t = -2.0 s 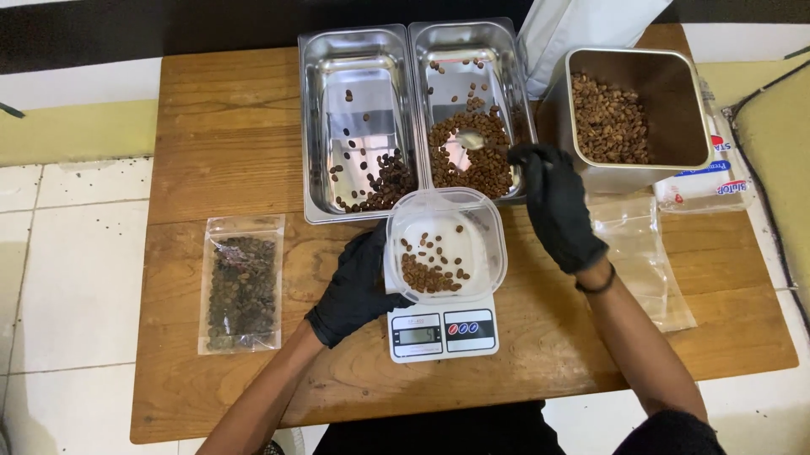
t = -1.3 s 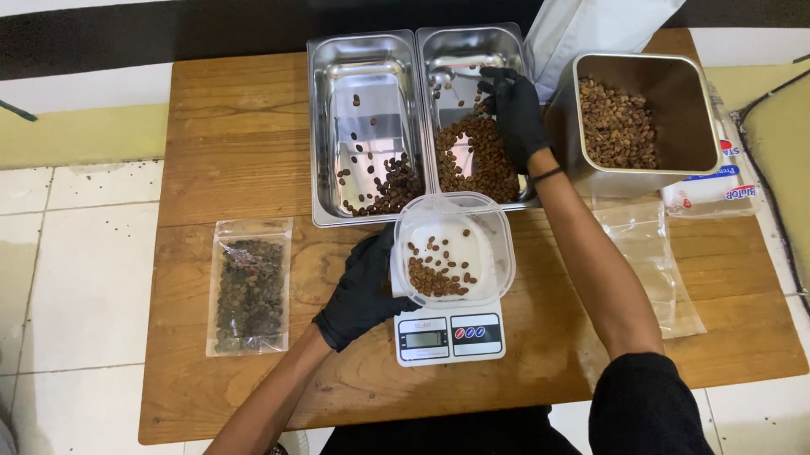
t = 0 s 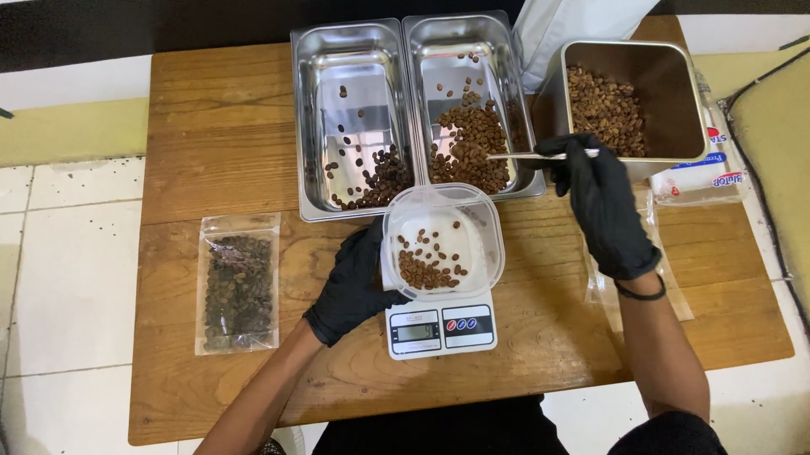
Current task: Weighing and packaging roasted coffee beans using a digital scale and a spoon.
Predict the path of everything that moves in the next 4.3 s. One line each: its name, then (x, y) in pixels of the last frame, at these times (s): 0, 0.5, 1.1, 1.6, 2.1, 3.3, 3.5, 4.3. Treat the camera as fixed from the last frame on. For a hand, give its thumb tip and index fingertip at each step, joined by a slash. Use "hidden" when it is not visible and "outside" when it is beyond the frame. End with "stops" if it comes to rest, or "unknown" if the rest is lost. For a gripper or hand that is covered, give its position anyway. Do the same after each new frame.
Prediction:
metal spoon: (521, 155) (509, 214) (500, 169) (492, 183) (535, 167) (482, 173) (504, 162) (523, 160)
left hand: (415, 289)/(398, 226) (412, 297)/(385, 223) (423, 291)/(392, 221) (427, 276)/(391, 218) (412, 296)/(384, 222) (418, 294)/(382, 214) (420, 294)/(384, 214) (423, 289)/(386, 216)
right hand: (571, 136)/(549, 136) (569, 210)/(533, 215) (532, 159)/(543, 154) (515, 160)/(507, 174) (598, 160)/(562, 169) (499, 165)/(502, 158) (516, 169)/(518, 165) (580, 148)/(563, 146)

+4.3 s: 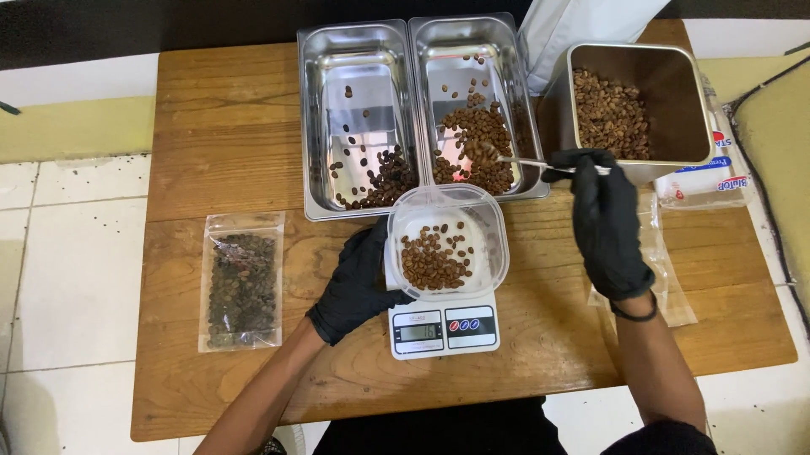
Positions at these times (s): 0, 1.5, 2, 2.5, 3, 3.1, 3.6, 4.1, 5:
metal spoon: (529, 162) (499, 72) (483, 121) (496, 62) (483, 144) (503, 120) (503, 71) (500, 100) (499, 125)
right hand: (586, 151)/(570, 148) (510, 73)/(498, 60) (513, 118)/(490, 115) (519, 79)/(509, 59) (510, 144)/(504, 135) (532, 136)/(524, 123) (510, 82)/(510, 81) (508, 112)/(517, 92) (510, 149)/(507, 124)

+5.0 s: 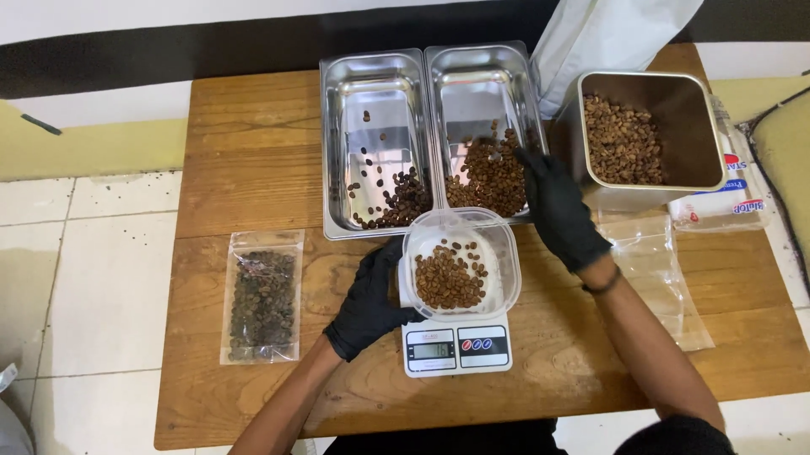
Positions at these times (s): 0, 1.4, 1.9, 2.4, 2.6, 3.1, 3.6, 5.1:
metal spoon: (511, 149) (531, 190) (532, 238) (519, 253) (518, 256) (528, 179) (501, 208) (510, 204)
right hand: (522, 173)/(518, 148) (572, 184)/(559, 180) (604, 243)/(569, 253) (587, 234)/(555, 242) (594, 237)/(562, 242) (569, 182)/(555, 183) (533, 185)/(534, 181) (554, 193)/(555, 192)

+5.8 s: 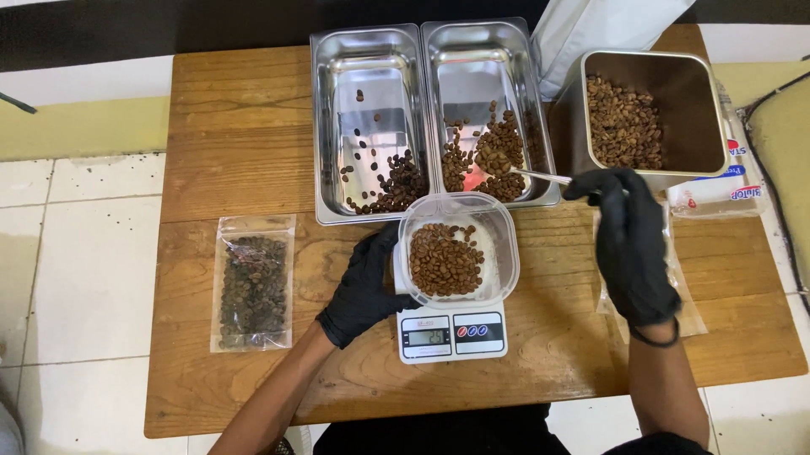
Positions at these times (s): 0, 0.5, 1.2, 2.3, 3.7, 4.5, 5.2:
metal spoon: (544, 176) (523, 143) (490, 167) (513, 162) (522, 219) (503, 140) (501, 188)
right hand: (612, 186)/(573, 192) (574, 154)/(554, 153) (521, 158)/(516, 156) (545, 163)/(544, 157) (599, 224)/(560, 229) (527, 149)/(519, 144) (555, 183)/(543, 175)

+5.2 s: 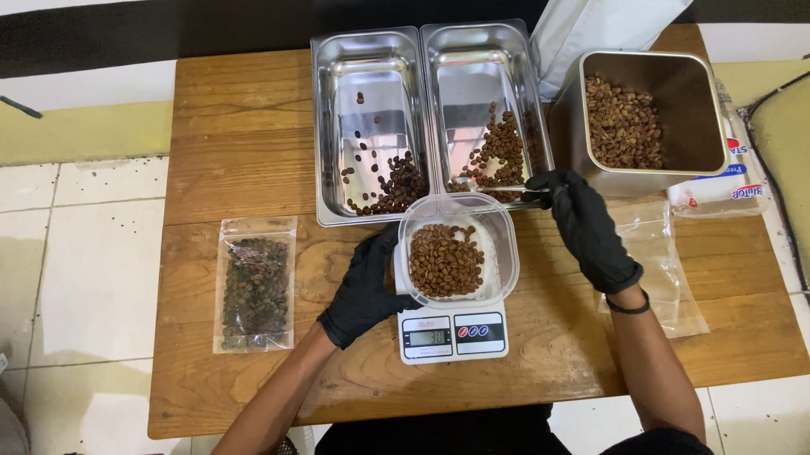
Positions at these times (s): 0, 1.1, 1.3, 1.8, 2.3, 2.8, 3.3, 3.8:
metal spoon: (501, 188) (522, 170) (510, 179) (515, 178) (541, 192) (505, 159) (496, 170) (496, 189)
right hand: (555, 182)/(543, 175) (561, 170)/(544, 166) (556, 169)/(542, 163) (576, 175)/(556, 168) (629, 205)/(586, 206) (536, 166)/(538, 164) (530, 170)/(532, 169) (546, 161)/(545, 158)

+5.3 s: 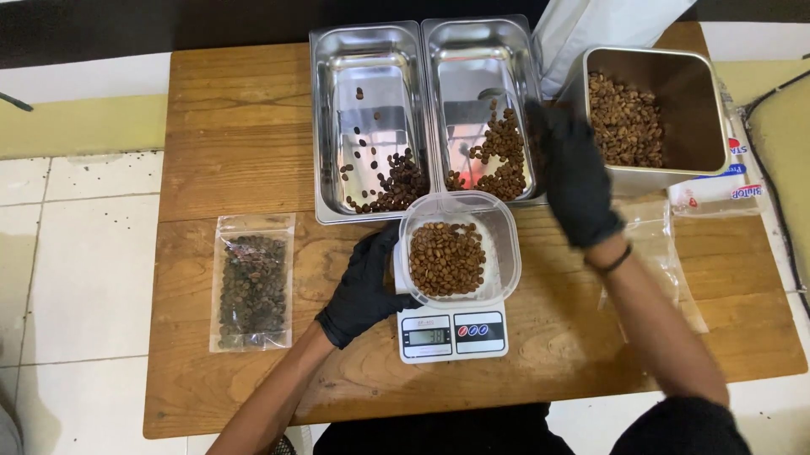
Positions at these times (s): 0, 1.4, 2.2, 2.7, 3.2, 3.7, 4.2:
metal spoon: (511, 101) (476, 155) (546, 181) (514, 196) (536, 178) (581, 198) (541, 232)
left hand: (430, 300)/(398, 222) (430, 299)/(399, 221) (430, 299)/(399, 221) (430, 299)/(399, 221) (429, 300)/(398, 222) (413, 306)/(392, 226) (411, 296)/(393, 226)
right hand: (546, 140)/(537, 102) (469, 151)/(471, 150) (576, 174)/(556, 169) (542, 180)/(521, 184) (589, 163)/(569, 172) (671, 198)/(630, 201) (624, 230)/(582, 233)

